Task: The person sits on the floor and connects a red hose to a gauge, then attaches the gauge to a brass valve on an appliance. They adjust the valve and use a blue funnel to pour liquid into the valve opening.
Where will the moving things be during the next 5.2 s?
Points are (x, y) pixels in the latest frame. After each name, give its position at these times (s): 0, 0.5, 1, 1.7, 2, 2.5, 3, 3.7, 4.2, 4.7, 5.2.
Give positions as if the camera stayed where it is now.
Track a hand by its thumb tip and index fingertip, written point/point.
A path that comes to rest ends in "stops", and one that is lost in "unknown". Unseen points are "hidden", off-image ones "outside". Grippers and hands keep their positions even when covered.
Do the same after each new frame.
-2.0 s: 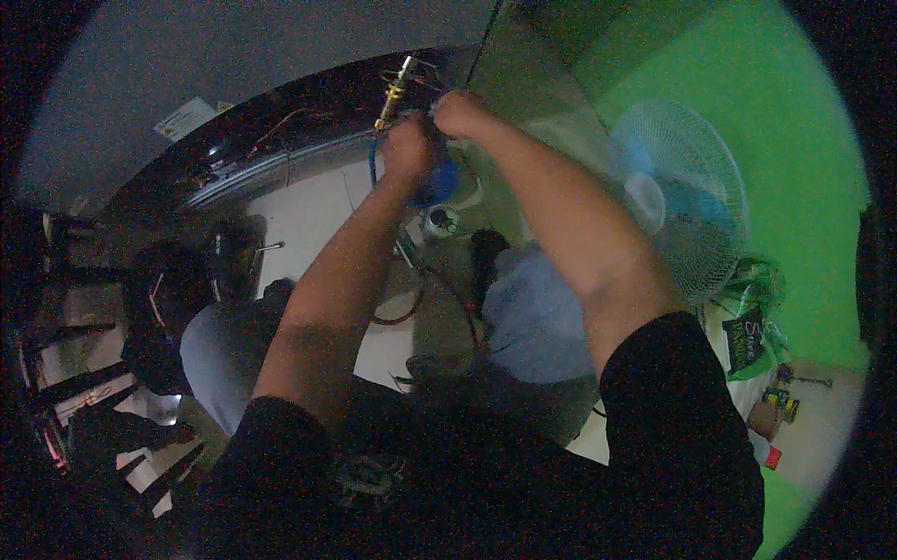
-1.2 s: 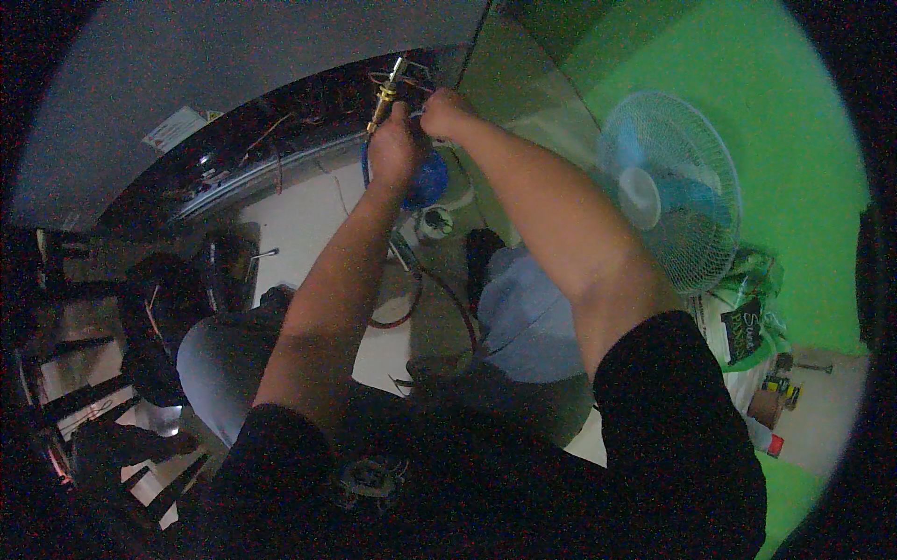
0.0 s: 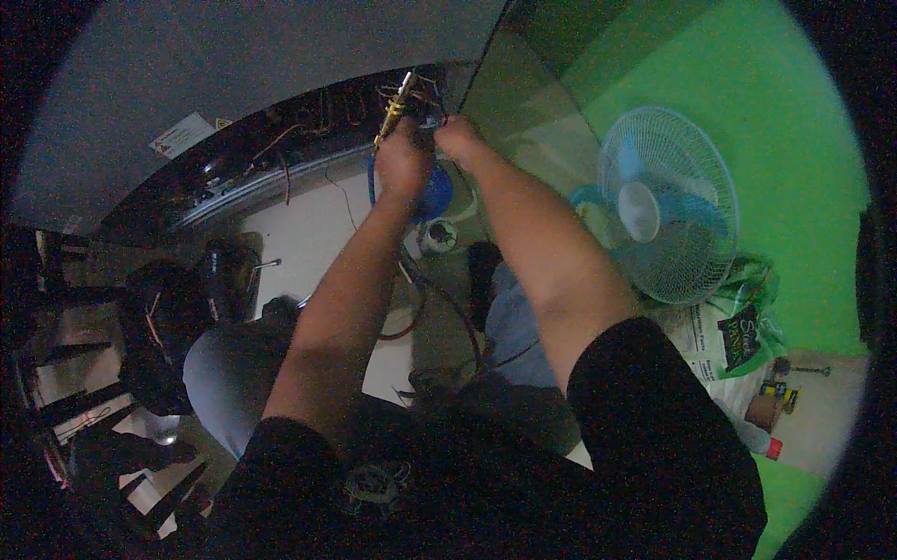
gray cloth rag: (426, 133) (426, 132) (427, 128) (418, 148) (410, 162) (412, 156) (418, 176) (420, 181) (430, 188) (405, 187) (397, 181)
thin dark metal tube: hidden hidden hidden hidden hidden hidden (438, 148) (421, 139) (432, 140) (441, 141) hidden
left hand: (423, 136)/(414, 131) (424, 136)/(417, 130) (425, 135)/(418, 127) (408, 155)/(401, 142) (404, 166)/(396, 156) (409, 156)/(402, 152) (387, 154)/(392, 147) (387, 162)/(388, 161) (414, 180)/(414, 171) (404, 168)/(392, 172) (404, 181)/(389, 183)
right hand: (436, 133)/(435, 130) (434, 132)/(444, 127) (431, 137)/(442, 129) (440, 168)/(436, 160) (427, 175)/(420, 165) (430, 161)/(433, 152) (451, 160)/(455, 149) (437, 158)/(438, 152) (426, 142)/(424, 139) (455, 148)/(451, 144) (418, 172)/(412, 165)

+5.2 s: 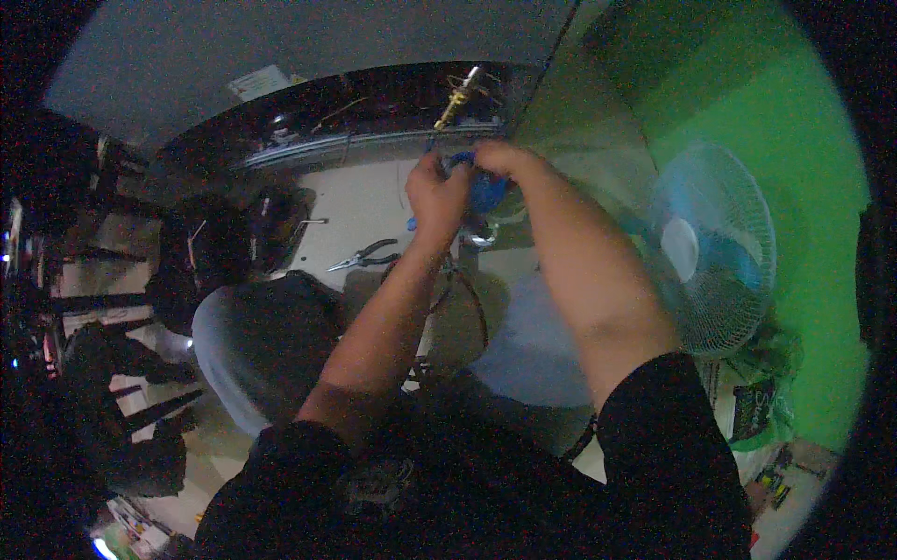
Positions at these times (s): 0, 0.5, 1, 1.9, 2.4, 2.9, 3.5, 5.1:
gray cloth rag: (450, 167) (302, 176) (371, 201) stops
left hand: (457, 168)/(443, 167) (282, 147)/(278, 144) (321, 188)/(318, 190) (447, 256)/(444, 256) (437, 244)/(445, 261) (436, 263)/(447, 270) stops
right hand: (476, 165)/(472, 158) (465, 174)/(467, 151) (473, 159)/(474, 136) (491, 138)/(492, 137) (489, 136)/(490, 135) (484, 139)/(486, 137) stops

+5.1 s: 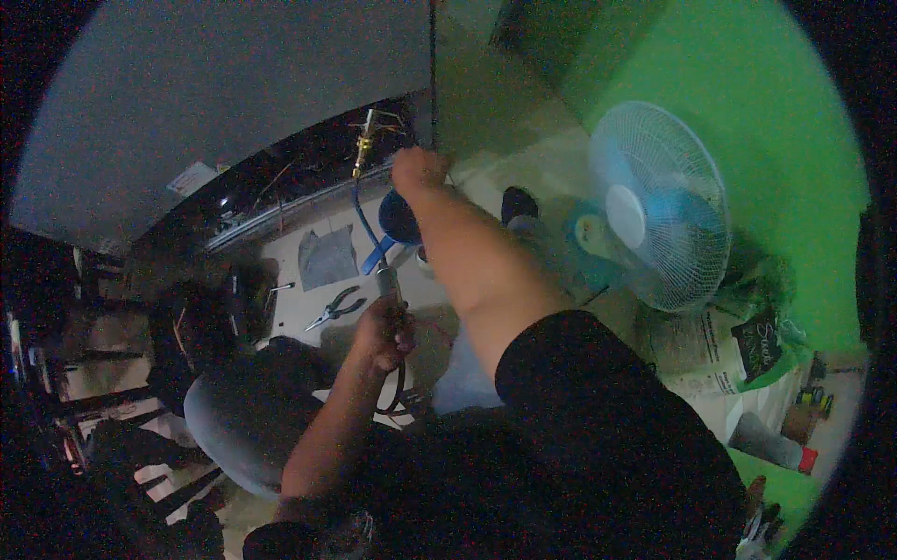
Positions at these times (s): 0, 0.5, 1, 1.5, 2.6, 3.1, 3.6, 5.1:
right hand: (406, 166)/(406, 168) (386, 189)/(388, 186) (375, 193)/(380, 189) (395, 202)/(395, 197) (409, 166)/(410, 162) (399, 193)/(400, 189) (411, 203)/(411, 198) (404, 184)/(411, 181)

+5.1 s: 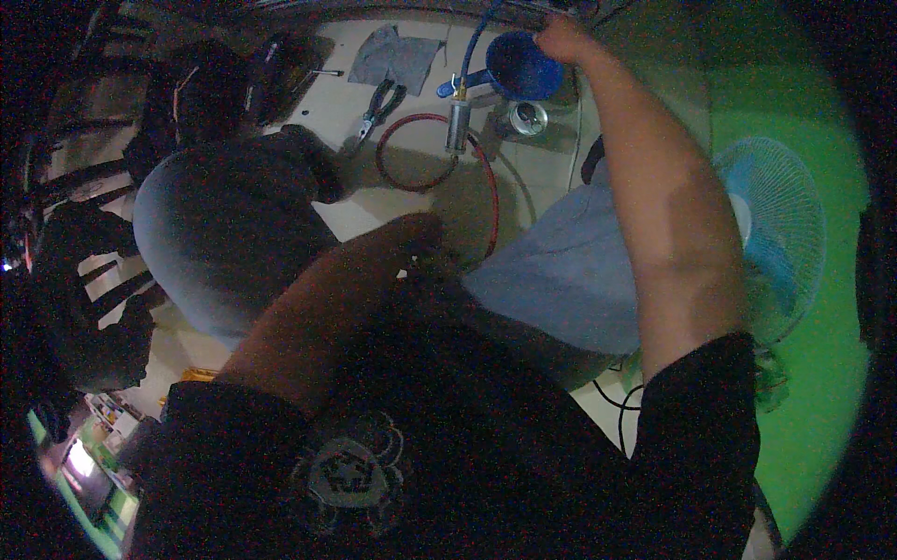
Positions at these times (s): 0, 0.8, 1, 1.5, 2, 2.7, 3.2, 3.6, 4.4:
right hand: (532, 38)/(538, 39) (530, 46)/(543, 35) (525, 47)/(536, 33) (525, 44)/(536, 34) (518, 27)/(522, 19) (527, 39)/(534, 37) (552, 18)/(549, 6) (576, 34)/(575, 13) (576, 33)/(568, 13)

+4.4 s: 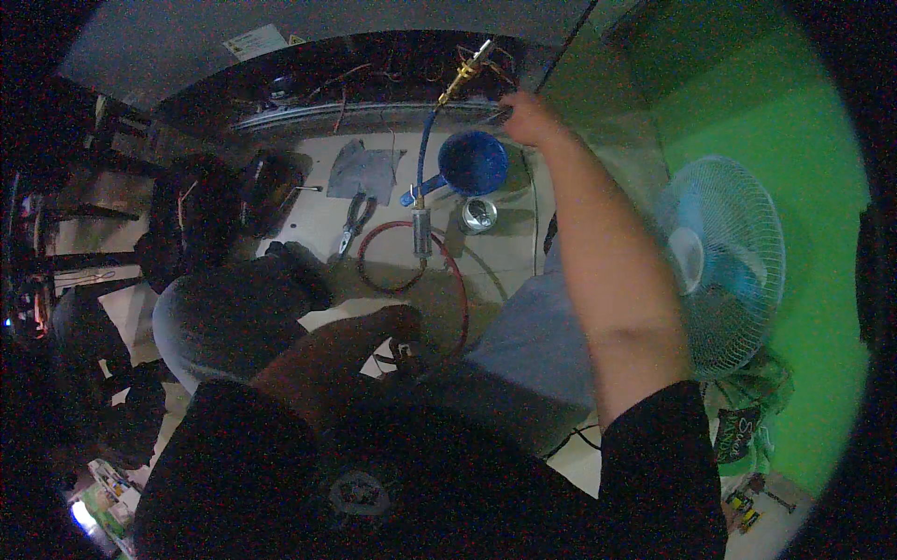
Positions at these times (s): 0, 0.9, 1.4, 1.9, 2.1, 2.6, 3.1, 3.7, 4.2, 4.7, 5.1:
gray cloth rag: (363, 171) (378, 179) (463, 170) (472, 111) stops
thin dark metal tube: (496, 116) (496, 118) (506, 113) (518, 117) (511, 118) (507, 120) (500, 115) (494, 117) (496, 116) stops
right hand: (508, 124)/(500, 105) (512, 121)/(503, 109) (517, 109)/(521, 108) (526, 112)/(529, 110) (521, 116)/(523, 112) (516, 116)/(522, 112) (514, 115)/(516, 112) (513, 109)/(516, 107) (515, 104)/(519, 104) (527, 110)/(527, 110) (527, 107)/(528, 110)

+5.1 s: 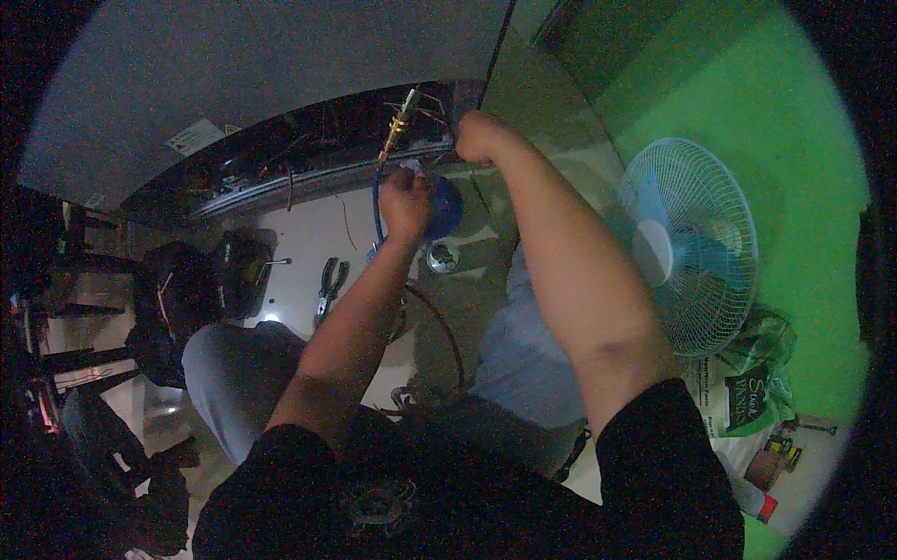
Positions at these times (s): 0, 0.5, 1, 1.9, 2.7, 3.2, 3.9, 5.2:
right hand: (467, 144)/(469, 146) (464, 145)/(468, 147) (462, 144)/(465, 146) (465, 145)/(466, 148) (463, 145)/(467, 148) (461, 145)/(467, 147) (464, 150)/(466, 146) (455, 158)/(458, 146)

